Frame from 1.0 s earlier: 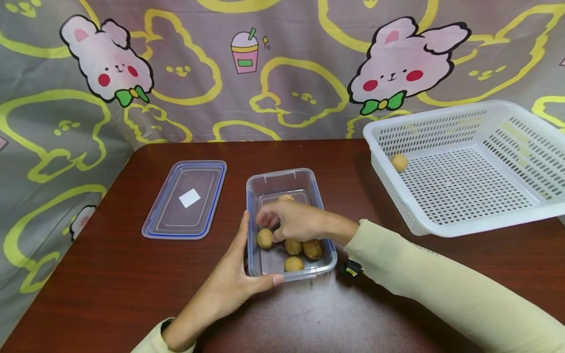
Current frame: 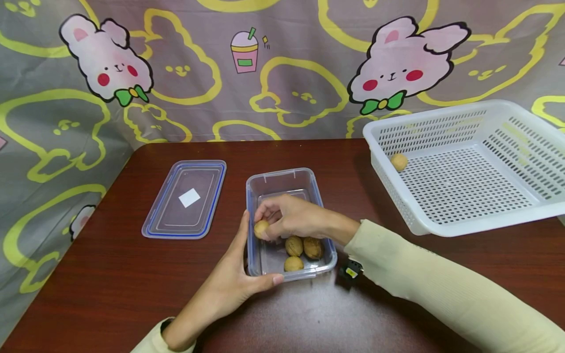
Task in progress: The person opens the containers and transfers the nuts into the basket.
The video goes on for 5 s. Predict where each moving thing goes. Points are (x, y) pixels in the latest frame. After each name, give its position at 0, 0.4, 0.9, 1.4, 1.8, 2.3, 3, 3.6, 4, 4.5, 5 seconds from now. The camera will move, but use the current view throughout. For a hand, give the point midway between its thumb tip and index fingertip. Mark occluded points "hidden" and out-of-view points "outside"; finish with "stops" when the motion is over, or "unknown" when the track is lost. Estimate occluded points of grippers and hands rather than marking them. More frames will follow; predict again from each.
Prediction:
tan walnut: (262, 228) (266, 222) (276, 199) (312, 163) (374, 131) (415, 117) (423, 129) (418, 150) (417, 157) (416, 159) (418, 164)
right hand: (259, 233) (262, 225) (273, 200) (311, 163) (375, 128) (418, 114) (422, 125) (415, 147) (414, 157) (416, 156) (418, 140)

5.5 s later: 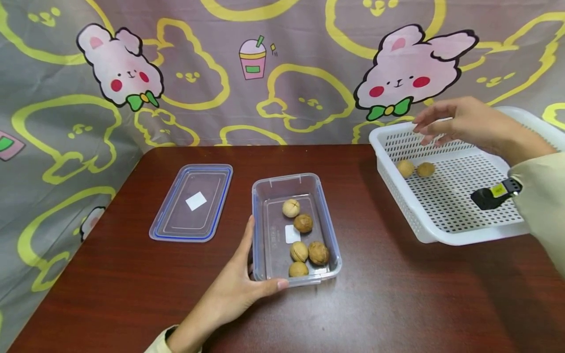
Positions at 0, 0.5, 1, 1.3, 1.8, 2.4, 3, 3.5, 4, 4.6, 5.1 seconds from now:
pale cream walnut: (291, 208) (291, 208) (291, 208) (291, 208) (291, 208) (291, 208) (284, 212) (275, 212) (270, 213) stops
right hand: (418, 128) (385, 140) (345, 160) (323, 166) (292, 183) (283, 196) (279, 204) (276, 210) (271, 213) (270, 213) (265, 211)

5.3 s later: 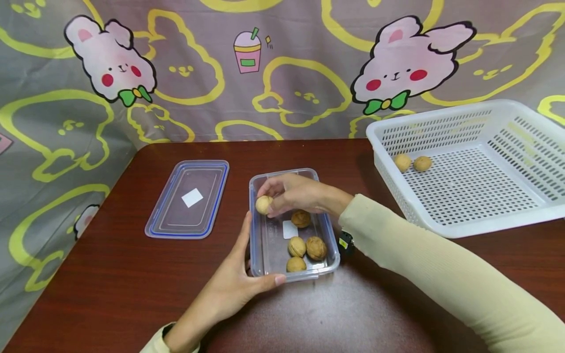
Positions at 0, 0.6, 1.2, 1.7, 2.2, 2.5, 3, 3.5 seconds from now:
pale cream walnut: (264, 205) (269, 198) (297, 169) (369, 124) (419, 114) (430, 125) (439, 137) (439, 152)
right hand: (262, 206) (266, 200) (293, 169) (367, 120) (421, 108) (432, 117) (438, 135) (437, 150)

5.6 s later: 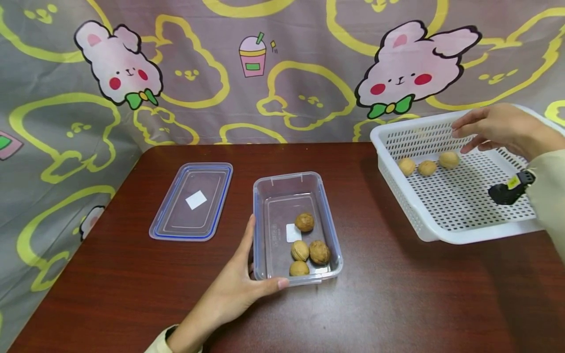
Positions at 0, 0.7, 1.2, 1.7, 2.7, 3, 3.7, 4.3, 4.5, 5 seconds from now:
dark brown walnut: (305, 223) (305, 223) (305, 223) (305, 223) (305, 223) (305, 223) (291, 225) (279, 227) (275, 227) (272, 229)
right hand: (452, 132) (417, 122) (386, 142) (351, 173) (300, 206) (291, 210) (286, 217) (279, 225) (277, 228) (275, 230)

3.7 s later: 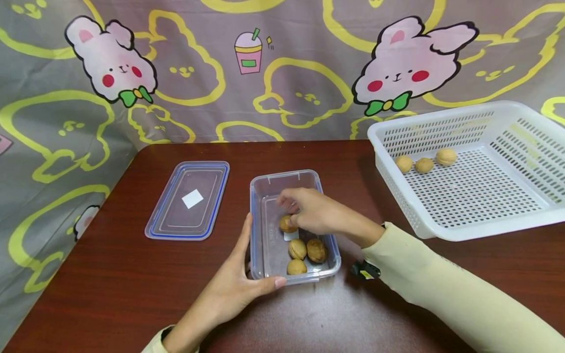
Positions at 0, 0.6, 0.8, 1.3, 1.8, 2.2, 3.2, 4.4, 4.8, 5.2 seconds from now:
dark brown walnut: (288, 224) (276, 226) (272, 226) (269, 228) (268, 227) (266, 225) (305, 192) (431, 169) (429, 178) (424, 185)
right hand: (283, 215) (276, 224) (274, 227) (272, 228) (267, 231) (264, 228) (302, 194) (427, 167) (424, 177) (423, 184)

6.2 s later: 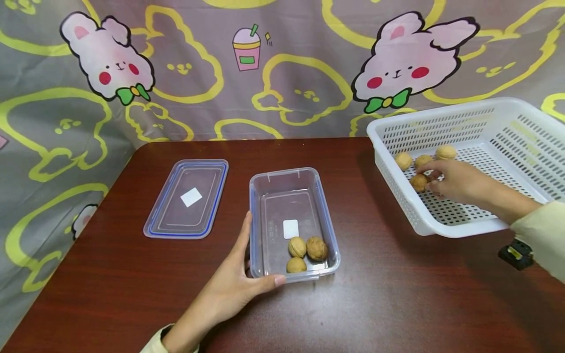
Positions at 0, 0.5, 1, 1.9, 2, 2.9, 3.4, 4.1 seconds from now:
right hand: (426, 180) (433, 173) (443, 168) (394, 170) (385, 172) (308, 208) (288, 222) (278, 231)

